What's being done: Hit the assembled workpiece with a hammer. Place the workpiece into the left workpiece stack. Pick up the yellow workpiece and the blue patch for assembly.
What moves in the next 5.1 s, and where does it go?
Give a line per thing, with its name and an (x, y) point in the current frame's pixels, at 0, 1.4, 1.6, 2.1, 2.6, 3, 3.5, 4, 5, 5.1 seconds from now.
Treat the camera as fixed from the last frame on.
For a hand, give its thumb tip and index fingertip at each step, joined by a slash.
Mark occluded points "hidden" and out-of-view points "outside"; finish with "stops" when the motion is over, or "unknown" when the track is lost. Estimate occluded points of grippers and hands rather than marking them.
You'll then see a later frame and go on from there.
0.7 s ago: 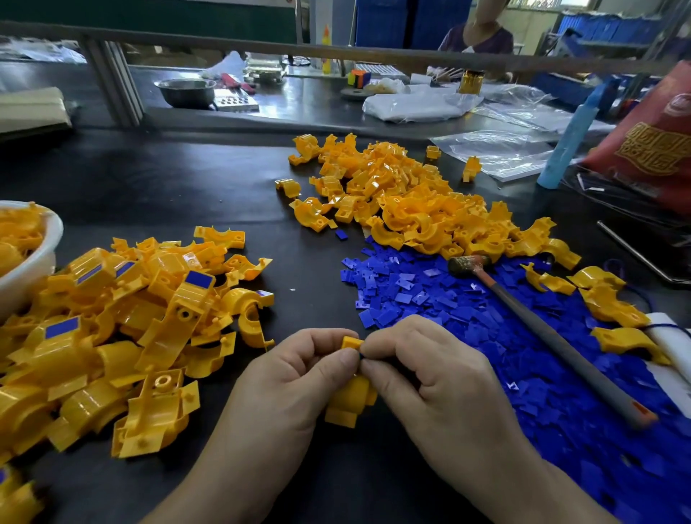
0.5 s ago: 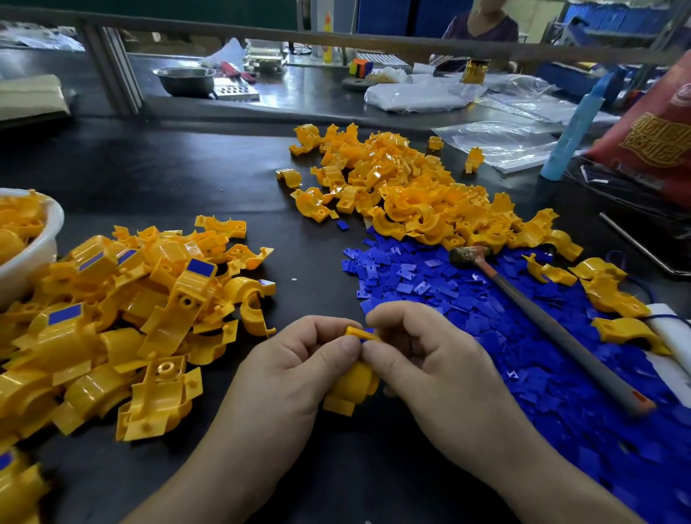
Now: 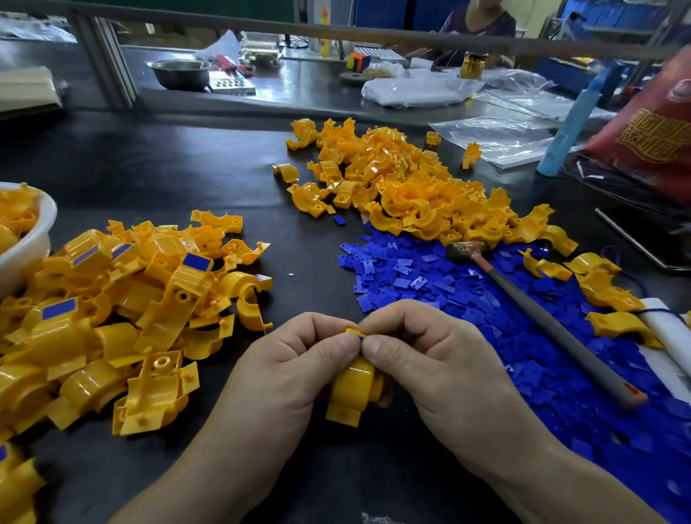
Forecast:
yellow plastic workpiece with blue patch: (354, 385) (319, 340) (320, 340) (319, 340) (320, 338) (319, 339) hidden hidden hidden hidden
hammer with gray and orange handle: (539, 314) (542, 281) (454, 349) (436, 379) (430, 366) (429, 373) (544, 295) hidden hidden (543, 319)
yellow plastic workpiece: hidden hidden hidden hidden hidden hidden hidden hidden (422, 245) (400, 279)
left hand: (356, 344)/(368, 335) (334, 344)/(312, 307) (334, 344)/(312, 306) (333, 339)/(312, 303) (332, 339)/(310, 305) (331, 337)/(309, 305) (103, 246)/(194, 235) (223, 278)/(240, 275) (329, 325)/(342, 313) (359, 320)/(349, 292)
right hand: (361, 341)/(353, 340) (551, 313)/(538, 308) (485, 399)/(469, 378) (477, 490)/(455, 406) (468, 453)/(439, 378) (447, 430)/(423, 363) (566, 325)/(556, 285) (452, 237)/(459, 205) (458, 239)/(444, 248) (434, 271)/(412, 277)

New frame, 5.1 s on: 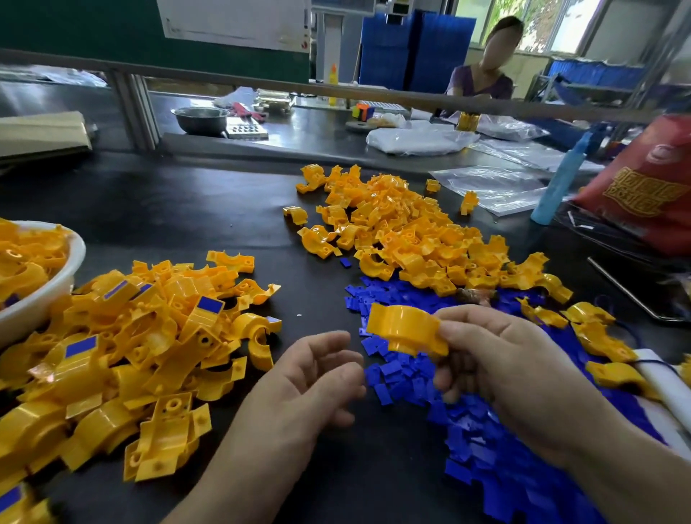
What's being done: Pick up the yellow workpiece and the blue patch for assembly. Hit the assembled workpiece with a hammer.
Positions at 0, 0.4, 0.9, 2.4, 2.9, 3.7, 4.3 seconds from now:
hammer with gray and orange handle: (486, 306) (486, 306) (486, 306) (486, 306) (486, 306) (486, 306) (543, 374)
yellow plastic workpiece: (407, 330) (385, 435) (353, 408) (364, 412) (367, 424) (352, 428) (328, 395)
small blue patch: hidden hidden hidden (370, 380) (370, 385) (365, 394) (339, 377)
left hand: (371, 371)/(359, 340) (391, 429)/(395, 417) (359, 398)/(363, 384) (365, 388)/(372, 369) (362, 387)/(376, 378) (351, 376)/(362, 377) (348, 399)/(319, 360)
right hand: (439, 323)/(419, 329) (390, 390)/(380, 362) (418, 355)/(423, 353) (373, 387)/(374, 373) (375, 379)/(366, 380) (383, 383)/(369, 370) (549, 418)/(551, 376)

